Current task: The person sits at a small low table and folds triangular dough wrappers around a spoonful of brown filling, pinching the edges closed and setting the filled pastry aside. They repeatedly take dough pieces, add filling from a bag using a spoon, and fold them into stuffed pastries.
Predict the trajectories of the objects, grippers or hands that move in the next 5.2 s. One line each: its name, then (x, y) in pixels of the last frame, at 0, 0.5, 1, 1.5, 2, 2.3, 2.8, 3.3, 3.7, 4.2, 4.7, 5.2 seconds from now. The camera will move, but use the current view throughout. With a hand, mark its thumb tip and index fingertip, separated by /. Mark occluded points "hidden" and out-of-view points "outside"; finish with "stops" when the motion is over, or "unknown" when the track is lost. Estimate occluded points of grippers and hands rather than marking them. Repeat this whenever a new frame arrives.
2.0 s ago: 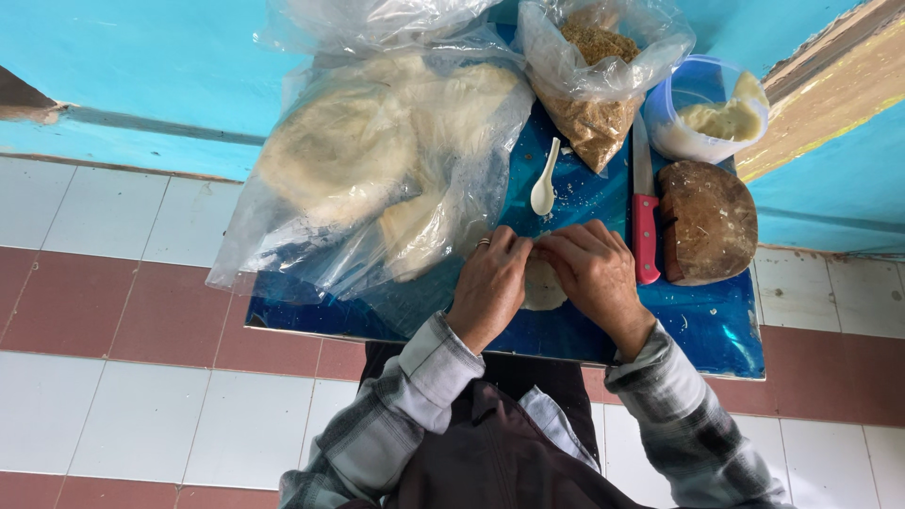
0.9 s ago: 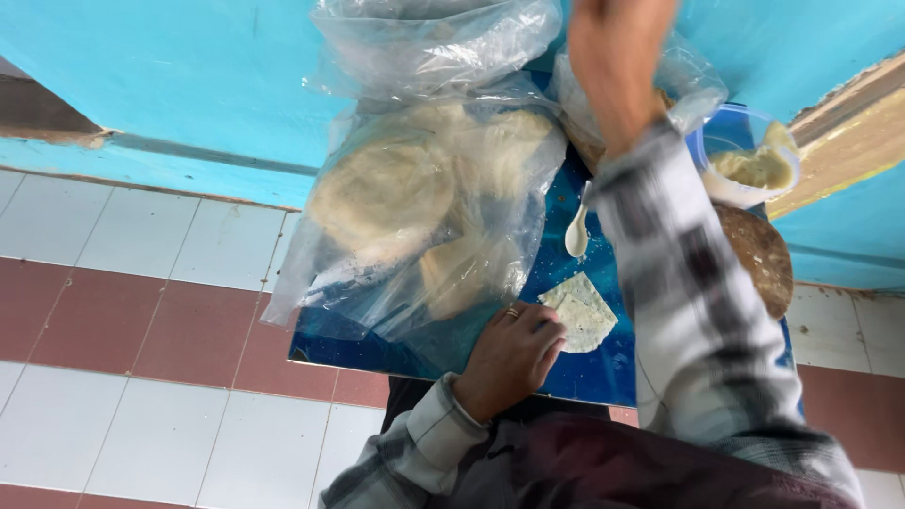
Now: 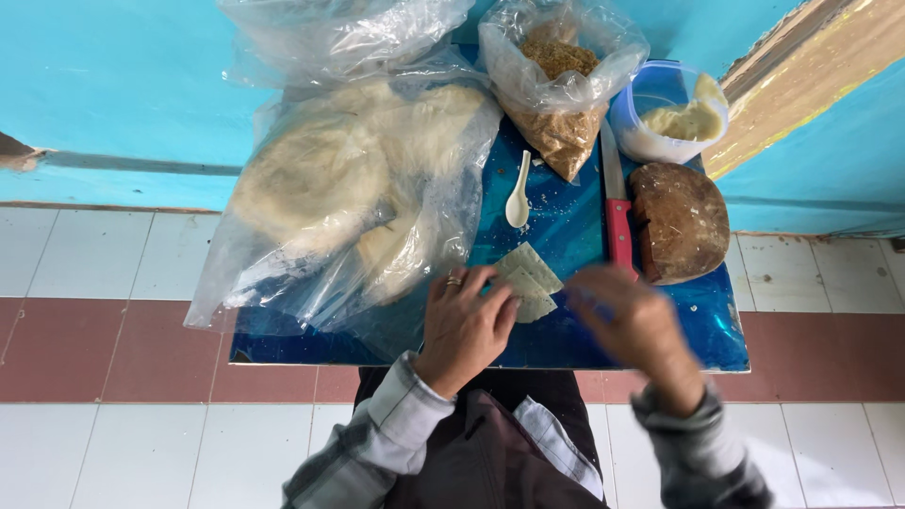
white plastic spoon: (519, 197) (519, 197) (519, 197) (519, 197) (519, 197) (519, 197) (519, 197) (519, 197) (528, 207) (590, 40) (606, 47) (602, 53)
left hand: (510, 306)/(509, 295) (512, 304)/(515, 287) (513, 314)/(510, 305) (520, 316)/(514, 307) (521, 316)/(513, 310) (521, 317)/(514, 309) (519, 318)/(512, 309) (516, 318)/(514, 308) (513, 316)/(515, 303) (508, 315)/(512, 300) (498, 305)/(487, 301) (498, 301)/(489, 298)
right hand: (589, 288)/(585, 275) (654, 152)/(667, 130) (562, 303)/(522, 274) (573, 280)/(536, 256) (568, 287)/(530, 265) (586, 284)/(549, 265) (591, 297)/(553, 271) (646, 201)/(627, 186) (541, 181)/(536, 184) (616, 44)/(616, 43) (642, 43)/(631, 38) (637, 50)/(629, 48)

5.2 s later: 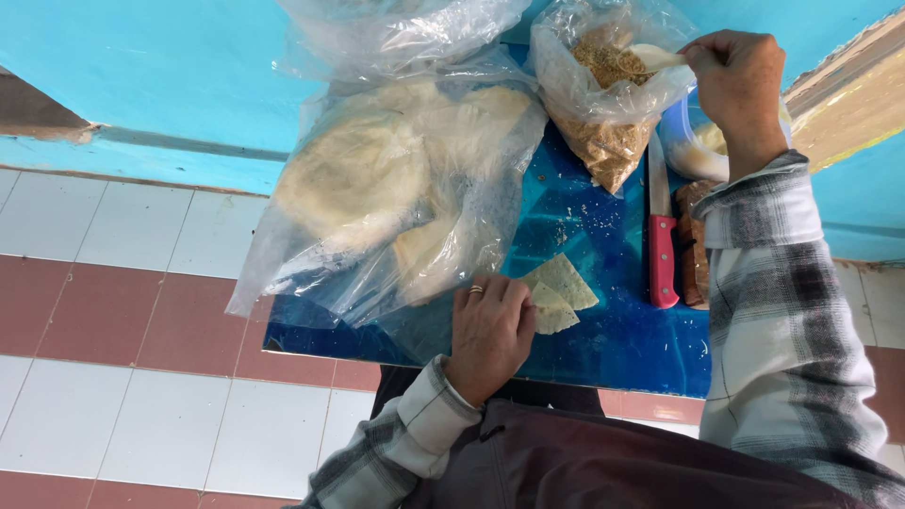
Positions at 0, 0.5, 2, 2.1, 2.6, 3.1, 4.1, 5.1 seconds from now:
white plastic spoon: (660, 58) (698, 66) (562, 299) (560, 298) (647, 52) (581, 73) stops
triangular dough wrapper: (561, 283) (595, 276) (550, 287) (550, 288) (555, 288) stops
left hand: (533, 306)/(524, 302) (588, 286)/(592, 254) (519, 306)/(519, 285) (519, 305)/(520, 285) (528, 308)/(527, 285) (530, 307)/(534, 291) (549, 312)/(557, 289) (541, 314)/(547, 305)
right hand: (697, 56)/(688, 54) (743, 74)/(730, 66) (620, 327)/(595, 306) (622, 323)/(597, 304) (672, 62)/(664, 50) (629, 258)/(629, 242) (576, 312)/(594, 298) (560, 323)/(559, 301)

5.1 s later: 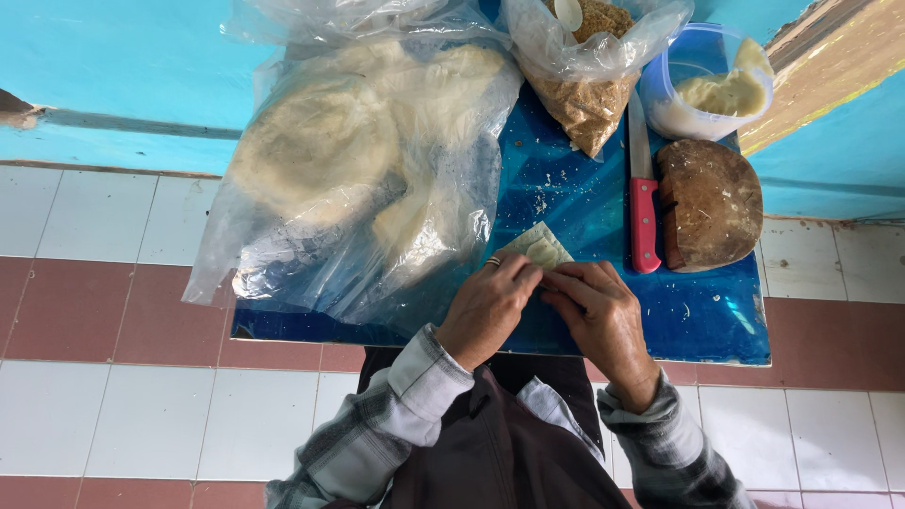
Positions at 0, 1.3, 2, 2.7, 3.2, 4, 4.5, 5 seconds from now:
triangular dough wrapper: (540, 252) (541, 244) (540, 242) (539, 235) (541, 221) (560, 235) (565, 200) hidden
left hand: (529, 286)/(535, 276) (529, 250)/(523, 245) (523, 249)/(526, 241) (523, 245)/(532, 236) (527, 229)/(529, 222) (556, 237)/(549, 228) (551, 252)/(545, 218) (529, 287)/(527, 260)
right hand: (549, 294)/(547, 272) (545, 271)/(546, 260) (549, 262)/(547, 251) (548, 246)/(546, 231) (549, 235)/(545, 210) (574, 242)/(574, 223) (581, 197)/(590, 179) (527, 21)/(515, 10)

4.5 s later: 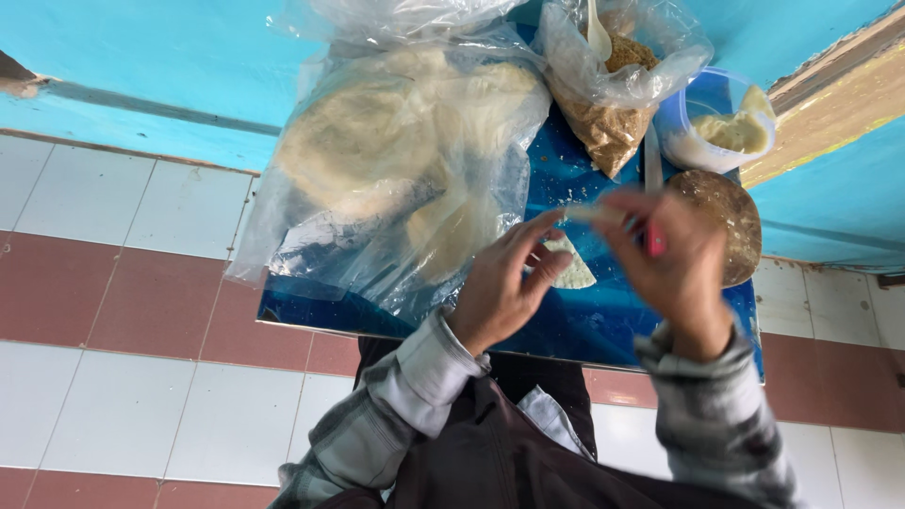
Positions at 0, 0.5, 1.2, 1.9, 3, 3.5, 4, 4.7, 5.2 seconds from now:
white plastic spoon: (597, 34) (597, 34) (597, 34) (597, 34) (597, 34) (597, 34) (597, 34) (617, 21) (658, 31)
left hand: (569, 263)/(564, 230) (538, 298)/(538, 272) (544, 304)/(547, 280) (545, 305)/(546, 280) (547, 305)/(546, 281) (546, 305)/(546, 281) (542, 306)/(536, 289) stops
right hand: (604, 211)/(615, 195) (564, 39)/(555, 27) (704, 175)/(717, 148) (643, 243)/(615, 219) (601, 293)/(570, 269) (614, 300)/(578, 278) (658, 285)/(629, 266) (600, 2)/outside (675, 6)/(672, 14)

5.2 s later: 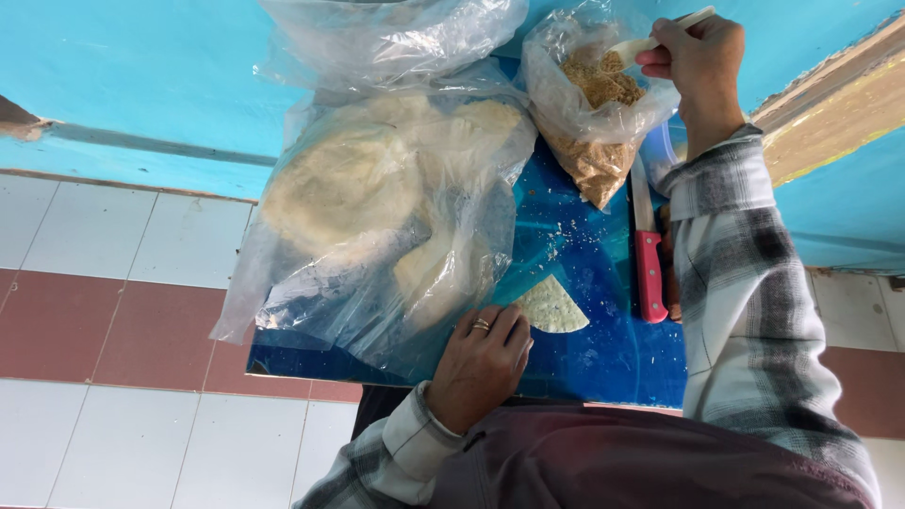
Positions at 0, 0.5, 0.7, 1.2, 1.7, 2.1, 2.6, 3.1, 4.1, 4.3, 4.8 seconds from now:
white plastic spoon: (641, 47) (673, 107) (622, 244) (562, 313) (647, 201) (607, 84) (623, 79) (640, 73) (572, 304) (565, 311) (635, 95)
left hand: (528, 344)/(523, 324) (527, 339)/(524, 318) (518, 323)/(514, 301) (515, 306)/(508, 308) (517, 308)/(515, 295) (520, 309)/(519, 291) stops
right hand: (659, 18)/(657, 26) (706, 97)/(695, 98) (649, 222)/(641, 224) (580, 310)/(583, 301) (693, 200)/(679, 191) (626, 64)/(628, 59) (649, 53)/(650, 63) (676, 41)/(667, 50) (587, 297)/(591, 288) (583, 315)/(588, 308) (630, 108)/(648, 84)

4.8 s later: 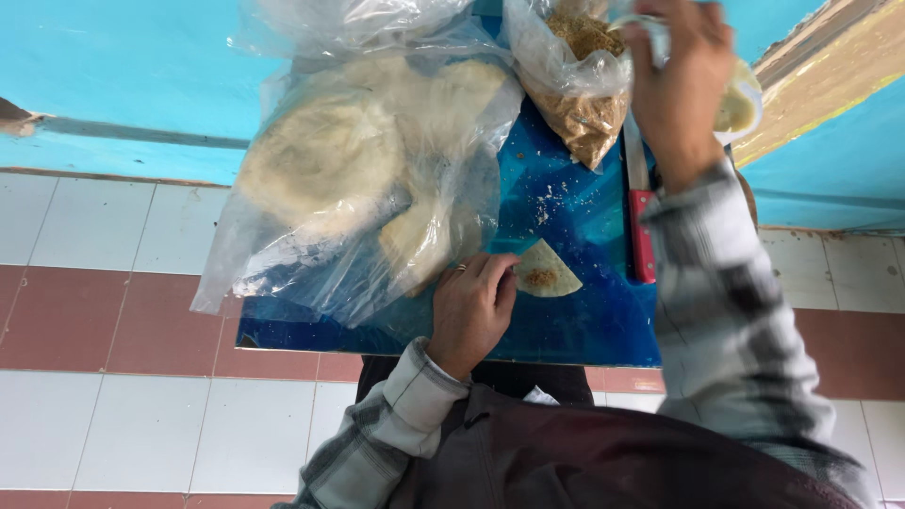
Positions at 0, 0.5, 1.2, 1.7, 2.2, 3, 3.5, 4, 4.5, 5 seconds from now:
triangular dough wrapper: (544, 271) (545, 273) (538, 268) (537, 260) (533, 257) (539, 257) (538, 253) (539, 254) (535, 249) (539, 241)
left hand: (513, 276)/(514, 261) (518, 278)/(523, 264) (529, 285)/(531, 261) (521, 283)/(536, 261) (525, 267)/(522, 262) (528, 256)/(524, 253) (528, 259)/(528, 258) (522, 259)/(531, 254) (526, 251)/(531, 242) (528, 248)/(528, 239)
right hand: (624, 46)/(642, 15) (578, 285)/(591, 276) (546, 298)/(552, 275) (541, 295)/(539, 277) (538, 273)/(542, 262) (541, 276)/(544, 266) (543, 264)/(545, 251) (543, 252)/(551, 244) (548, 246)/(555, 233) (544, 256)/(546, 232)

